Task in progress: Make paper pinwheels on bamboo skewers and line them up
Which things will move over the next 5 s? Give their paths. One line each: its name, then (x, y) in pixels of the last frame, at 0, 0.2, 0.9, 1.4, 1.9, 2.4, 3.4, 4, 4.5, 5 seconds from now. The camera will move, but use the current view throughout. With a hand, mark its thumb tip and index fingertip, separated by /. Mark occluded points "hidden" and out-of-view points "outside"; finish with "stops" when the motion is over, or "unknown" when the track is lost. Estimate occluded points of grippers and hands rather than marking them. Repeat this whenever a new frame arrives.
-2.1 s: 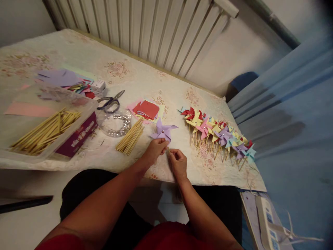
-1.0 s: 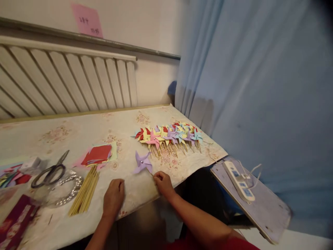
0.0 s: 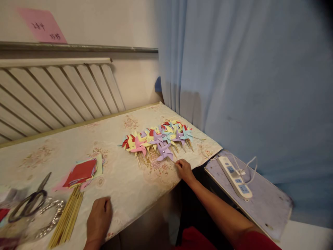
purple paper pinwheel on a skewer: (164, 151) (165, 150) (166, 149) (167, 148) (168, 148) (168, 146) (173, 139) stops
right hand: (177, 164)/(176, 167) (178, 161)/(177, 163) (178, 160)/(177, 162) (179, 160)/(177, 162) (178, 160)/(177, 162) (179, 160)/(178, 161) (180, 153)/(179, 155) stops

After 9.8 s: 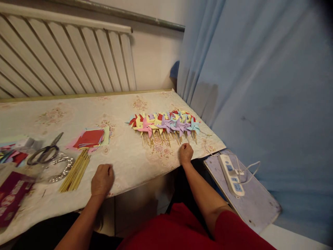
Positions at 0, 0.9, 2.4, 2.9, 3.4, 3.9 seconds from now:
right hand: (185, 146)/(182, 146) (182, 146)/(180, 146) (172, 147)/(173, 150) (173, 147)/(174, 150) (165, 156)/(167, 159) (156, 161)/(159, 163)

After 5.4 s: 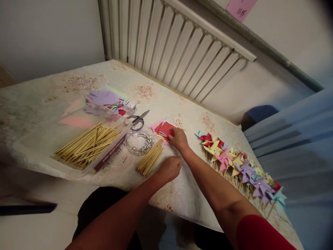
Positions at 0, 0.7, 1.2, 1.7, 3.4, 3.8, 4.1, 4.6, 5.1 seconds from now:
red paper square: (166, 128) (167, 128) (168, 127) (166, 127) (190, 133) (189, 151) (189, 153) (185, 163) (184, 165)
left hand: (178, 163)/(179, 168) (178, 164)/(179, 169) (178, 164)/(179, 168) (177, 164)/(179, 168) (179, 150)/(179, 153) (185, 151)/(181, 153) (185, 155)/(181, 156) (180, 153)/(177, 154) (179, 152)/(175, 157)
right hand: (170, 135)/(170, 132) (168, 136)/(169, 136) (173, 131)/(170, 134) (168, 132)/(169, 131) (192, 132)/(191, 132) (191, 148)/(190, 147) (194, 149)/(193, 150) (189, 156)/(192, 161) (194, 156)/(195, 160)

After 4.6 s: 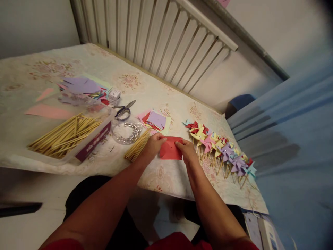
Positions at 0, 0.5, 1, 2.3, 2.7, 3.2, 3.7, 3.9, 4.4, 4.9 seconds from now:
red paper square: (171, 148) (171, 150) (173, 149) (173, 145) (174, 144) (176, 144) (181, 142) (181, 143) (177, 144) (175, 144)
left hand: (166, 139)/(164, 141) (165, 138)/(162, 143) (176, 145)/(173, 144) (170, 140)/(168, 143) (172, 147)/(171, 145) (171, 140)/(168, 144) (170, 143)/(173, 141) (170, 147)/(173, 143) (173, 144)/(171, 146) (172, 144)/(170, 147)
right hand: (175, 142)/(178, 146) (179, 141)/(180, 145) (183, 140)/(184, 146) (175, 146)/(174, 146) (176, 145)/(176, 146) (177, 145)/(178, 143) (182, 144)/(183, 142) (181, 145)/(182, 142) (177, 146)/(178, 143) (175, 146)/(175, 144)

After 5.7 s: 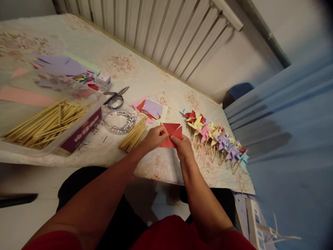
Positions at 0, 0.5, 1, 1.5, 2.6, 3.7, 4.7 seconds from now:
left hand: (167, 134)/(166, 137) (169, 133)/(164, 127) (170, 135)/(170, 131) (170, 134)/(170, 132) (169, 133)/(170, 131) (171, 136)/(171, 134) (171, 136)/(170, 134)
right hand: (170, 136)/(171, 134) (172, 135)/(172, 133) (169, 135)/(170, 134) (169, 135)/(170, 134) (176, 145)/(172, 139) (172, 136)/(172, 142) (170, 137)/(171, 141)

